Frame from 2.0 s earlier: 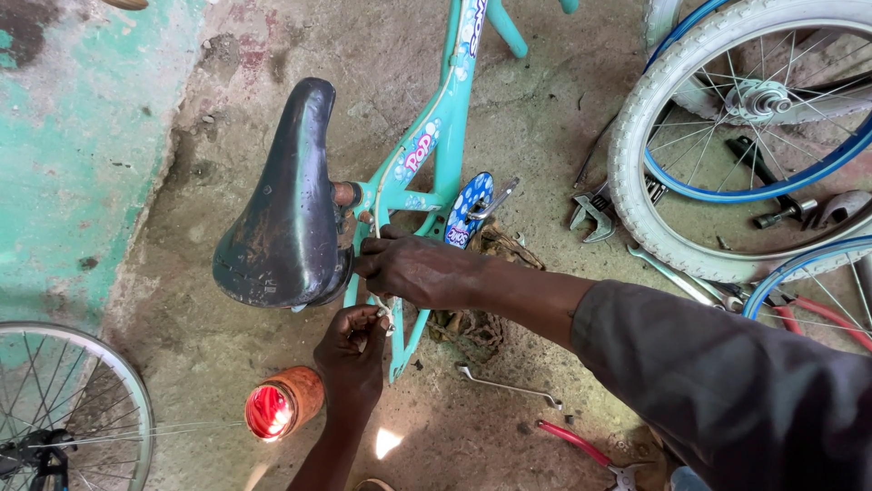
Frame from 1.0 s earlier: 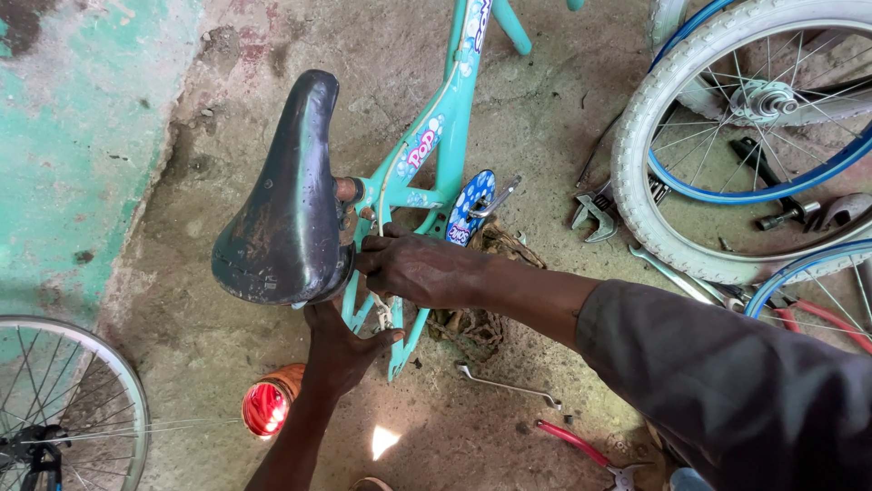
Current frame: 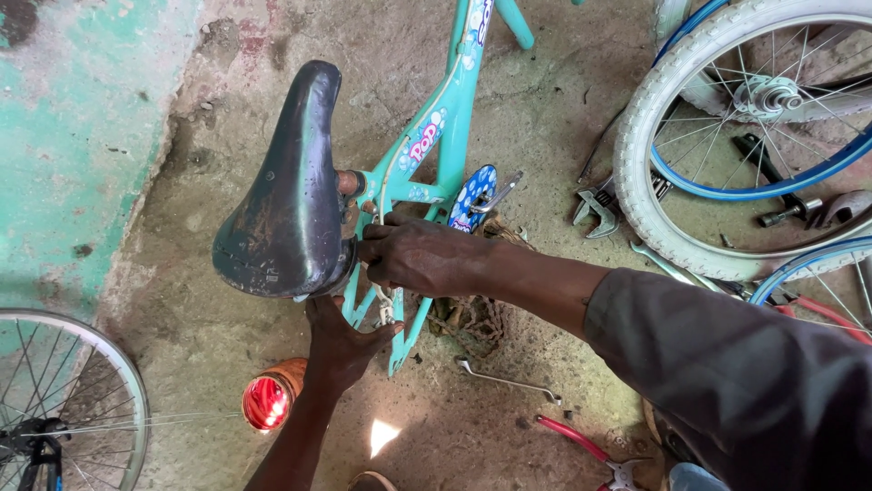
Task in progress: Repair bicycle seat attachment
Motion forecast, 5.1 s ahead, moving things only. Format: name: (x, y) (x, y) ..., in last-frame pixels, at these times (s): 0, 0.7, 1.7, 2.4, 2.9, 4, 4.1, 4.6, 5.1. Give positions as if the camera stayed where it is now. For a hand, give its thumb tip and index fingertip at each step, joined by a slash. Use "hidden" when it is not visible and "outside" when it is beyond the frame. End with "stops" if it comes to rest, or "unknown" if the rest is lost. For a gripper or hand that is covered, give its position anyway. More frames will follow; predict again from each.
thin metal brake cable: (381, 293) (385, 291) (366, 297) (368, 296) (368, 304) stops
left hand: (399, 325)/(332, 277) (402, 319)/(378, 307) (375, 315)/(369, 310) (380, 316)/(372, 310) (375, 331)/(362, 309) (376, 329)/(364, 304) (376, 329)/(364, 305) (377, 332)/(365, 309) (373, 328)/(367, 316)
right hand: (376, 291)/(388, 283) (374, 283)/(398, 284) (368, 305)/(375, 303) (380, 300)/(375, 299) (370, 297)/(363, 298) (362, 294)/(366, 292) (362, 294)/(365, 292) (367, 296)/(366, 297) (363, 304)/(360, 306)

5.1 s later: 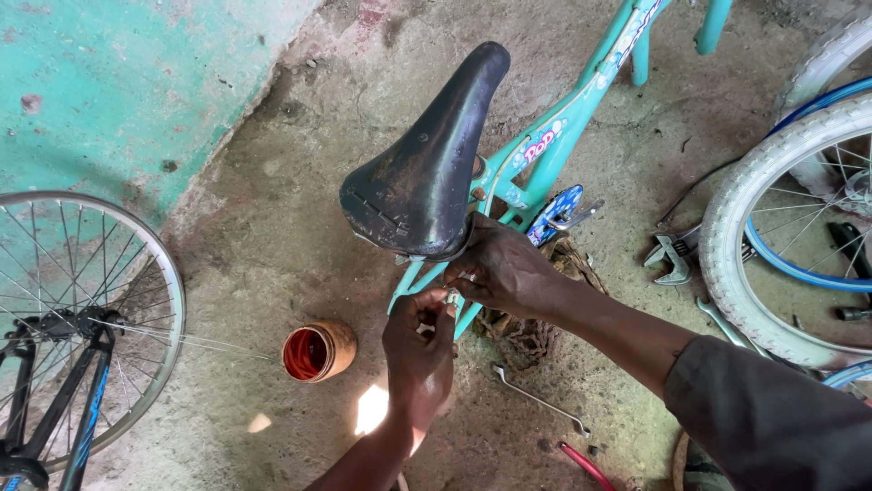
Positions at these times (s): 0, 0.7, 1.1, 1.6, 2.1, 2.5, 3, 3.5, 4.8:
left hand: (447, 309)/(444, 296) (446, 301)/(442, 297) (444, 306)/(438, 289) (444, 296)/(442, 291) (445, 295)/(442, 289) (446, 296)/(442, 287) (450, 297)/(444, 286) (443, 299)/(433, 276) (458, 312)/(429, 270)
right hand: (450, 283)/(445, 285) (446, 289)/(438, 288) (449, 286)/(444, 286) (448, 287)/(440, 287) (449, 285)/(444, 285) (451, 284)/(446, 284) (448, 286)/(444, 285) (445, 266)/(449, 260) (444, 265)/(448, 256)

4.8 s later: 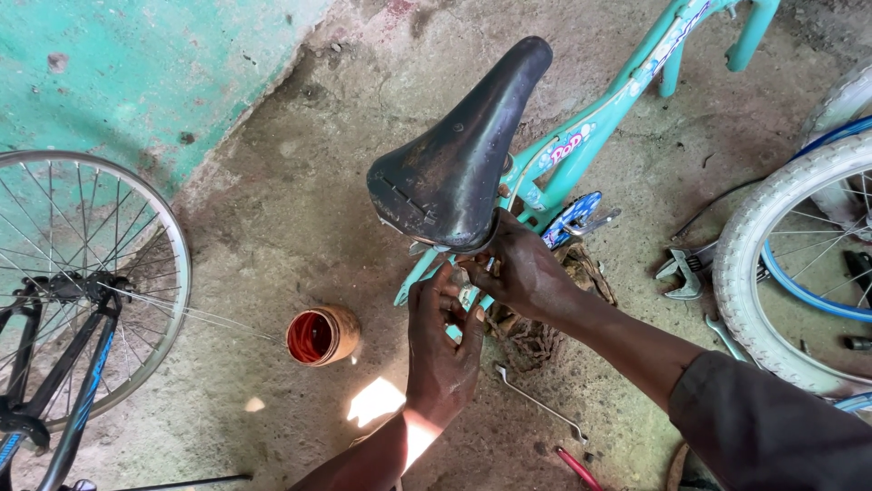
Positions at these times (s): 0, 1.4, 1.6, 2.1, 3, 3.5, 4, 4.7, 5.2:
thin metal brake cable: (461, 278) (456, 276) (457, 277) (459, 278) (462, 278) (462, 276) (464, 278) (478, 269) (477, 267)
left hand: (473, 309)/(448, 264) (449, 290)/(451, 279) (455, 290)/(454, 281) (457, 290)/(455, 286) (449, 279)/(463, 298) (461, 291)/(455, 298) (453, 306)/(439, 279) (493, 300)/(427, 229) (477, 294)/(471, 287)
right hand: (463, 261)/(467, 252) (458, 261)/(457, 261) (462, 261)/(452, 254) (470, 268)/(455, 254) (467, 272)/(461, 270) (467, 273)/(460, 272) (467, 276)/(460, 279) (481, 277)/(491, 276) (487, 279)/(493, 276)

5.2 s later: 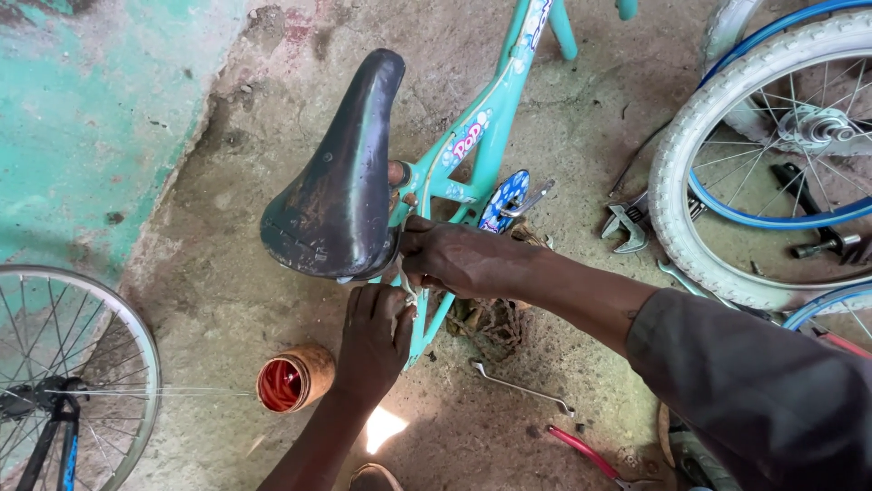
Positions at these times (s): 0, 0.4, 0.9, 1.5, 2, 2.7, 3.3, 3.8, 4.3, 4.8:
left hand: (412, 306)/(406, 300) (411, 299)/(402, 305) (428, 309)/(363, 246) (417, 310)/(387, 283) (410, 303)/(386, 279) (415, 309)/(386, 278) (420, 303)/(391, 254) (411, 304)/(384, 263) (410, 306)/(380, 258) (382, 298)/(404, 312)
right hand: (416, 289)/(421, 285) (412, 289)/(414, 283) (411, 289)/(416, 283) (408, 283)/(417, 281) (406, 282)/(412, 279) (418, 286)/(404, 286) (412, 279)/(408, 280) (405, 272)/(404, 275) (418, 275)/(408, 279) (405, 281)/(407, 285)

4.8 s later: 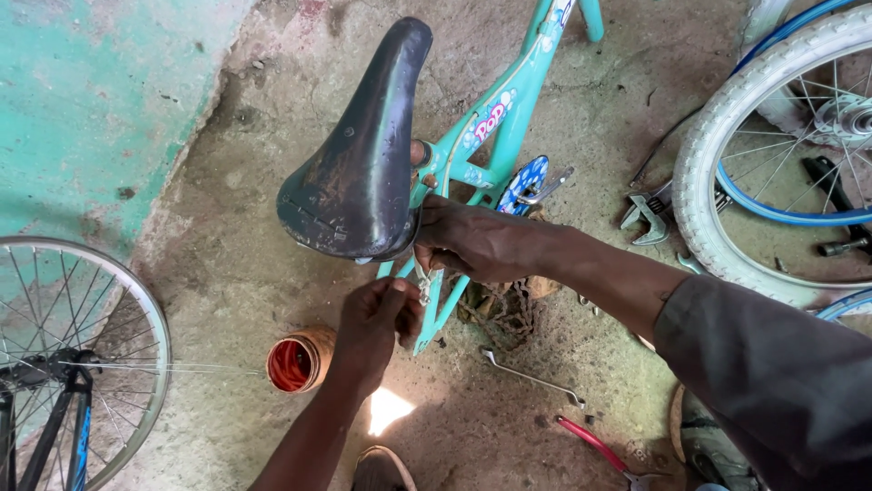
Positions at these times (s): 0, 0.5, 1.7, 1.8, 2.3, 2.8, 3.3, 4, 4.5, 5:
left hand: (400, 282)/(422, 297) (424, 290)/(423, 300) (423, 296)/(388, 271) (445, 301)/(380, 252) (447, 297)/(377, 244) (416, 296)/(434, 304) (424, 298)/(429, 308) (414, 305)/(410, 310) (442, 300)/(376, 237) (448, 304)/(378, 239)

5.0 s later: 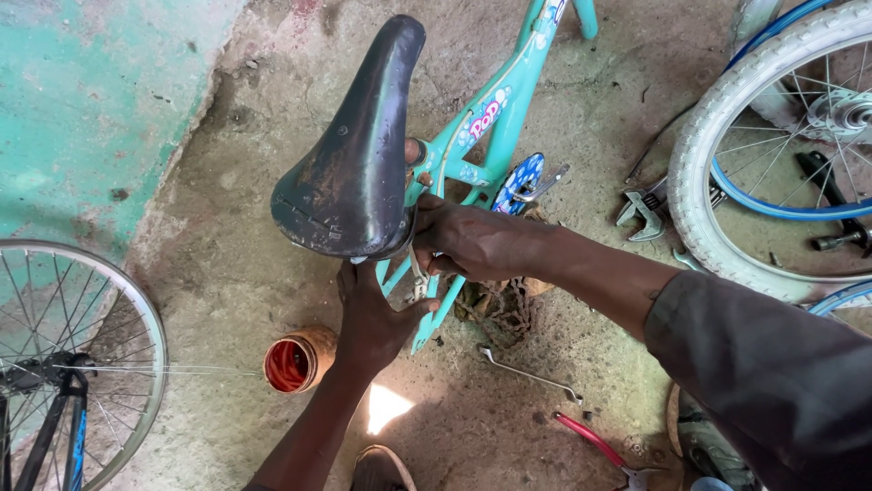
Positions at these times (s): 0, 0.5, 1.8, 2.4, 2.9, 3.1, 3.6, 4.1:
thin metal brake cable: (416, 269) (422, 267) (451, 269) (453, 268) (451, 268) (450, 268) (440, 264) (412, 270)
left hand: (443, 300)/(372, 237) (423, 274)/(427, 269) (451, 264)/(442, 256) (450, 263)/(445, 258) (451, 265)/(442, 258) (452, 267)/(443, 259) (440, 273)/(431, 262) (383, 286)/(386, 272)
right hand: (424, 272)/(429, 270) (433, 275)/(423, 268) (468, 293)/(473, 287) (475, 287)/(468, 292) (468, 293)/(470, 298) (466, 295)/(466, 301) (472, 277)/(475, 279) (453, 217)/(439, 204)

